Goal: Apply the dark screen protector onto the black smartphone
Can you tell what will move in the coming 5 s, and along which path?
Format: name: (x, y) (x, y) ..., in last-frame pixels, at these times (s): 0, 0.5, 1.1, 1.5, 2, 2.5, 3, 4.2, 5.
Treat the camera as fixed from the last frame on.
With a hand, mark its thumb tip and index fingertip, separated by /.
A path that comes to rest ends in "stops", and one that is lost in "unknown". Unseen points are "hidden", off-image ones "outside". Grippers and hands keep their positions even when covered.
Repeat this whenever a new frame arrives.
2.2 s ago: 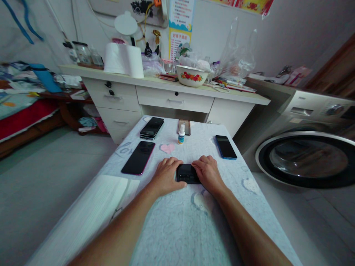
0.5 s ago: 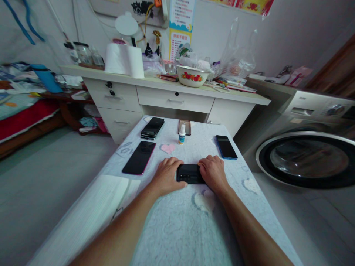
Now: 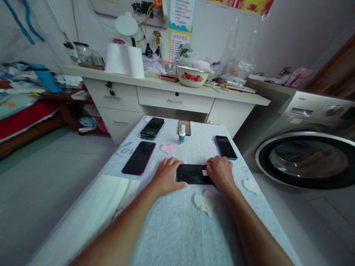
right hand: (209, 163)/(207, 166) (207, 163)/(204, 165) (199, 164)/(196, 166) (200, 164)/(197, 166) (202, 163)/(200, 165) (205, 163)/(203, 165) (205, 163)/(203, 165) (201, 163)/(199, 165) (202, 163)/(200, 165)

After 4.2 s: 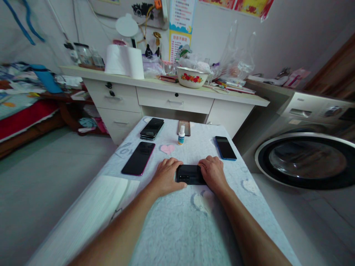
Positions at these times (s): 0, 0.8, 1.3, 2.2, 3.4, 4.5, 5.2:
right hand: (201, 164)/(198, 165) (201, 164)/(199, 165) (207, 164)/(205, 166) (213, 164)/(211, 166) (210, 164)/(208, 166) (202, 163)/(199, 165) (202, 165)/(199, 166)

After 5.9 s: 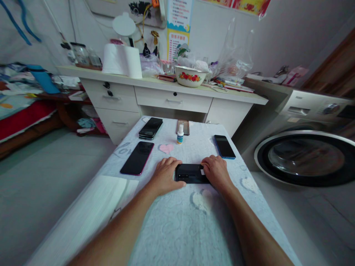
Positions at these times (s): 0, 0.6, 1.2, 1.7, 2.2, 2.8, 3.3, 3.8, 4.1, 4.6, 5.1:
right hand: (205, 163)/(202, 165) (206, 164)/(203, 165) (206, 164)/(203, 165) (206, 164)/(203, 165) (203, 164)/(201, 166) (209, 163)/(207, 165) (206, 163)/(203, 165) (197, 164)/(195, 165) (195, 165)/(193, 166) (207, 163)/(204, 165) (213, 163)/(211, 165)

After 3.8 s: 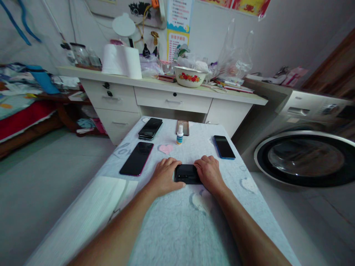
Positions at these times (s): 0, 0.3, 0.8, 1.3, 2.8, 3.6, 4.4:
right hand: (196, 165)/(194, 166) (194, 165)/(192, 167) (206, 164)/(204, 165) (212, 164)/(210, 166) (217, 166)/(215, 169) (226, 184)/(225, 185) (224, 182)/(223, 183)

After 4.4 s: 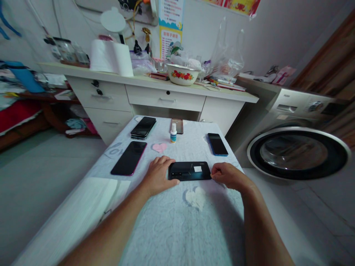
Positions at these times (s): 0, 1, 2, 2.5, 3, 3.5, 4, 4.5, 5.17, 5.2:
right hand: (216, 177)/(214, 179) (208, 178)/(205, 181) (189, 179)/(187, 181) (188, 178)/(186, 179) (190, 177)/(186, 178) (206, 173)/(202, 174) (209, 172)/(208, 175) (207, 169)/(205, 171) (204, 160)/(201, 161) (203, 160)/(201, 162)

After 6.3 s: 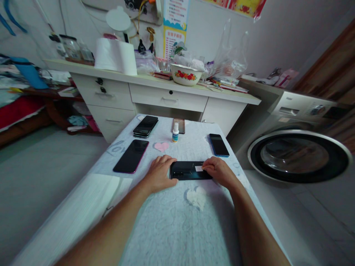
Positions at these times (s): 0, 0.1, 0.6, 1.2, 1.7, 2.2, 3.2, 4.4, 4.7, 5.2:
right hand: (206, 168)/(203, 169) (205, 166)/(202, 166) (202, 161)/(201, 163) (202, 166)/(199, 167) (202, 169)/(198, 170) (199, 165)/(197, 165) stops

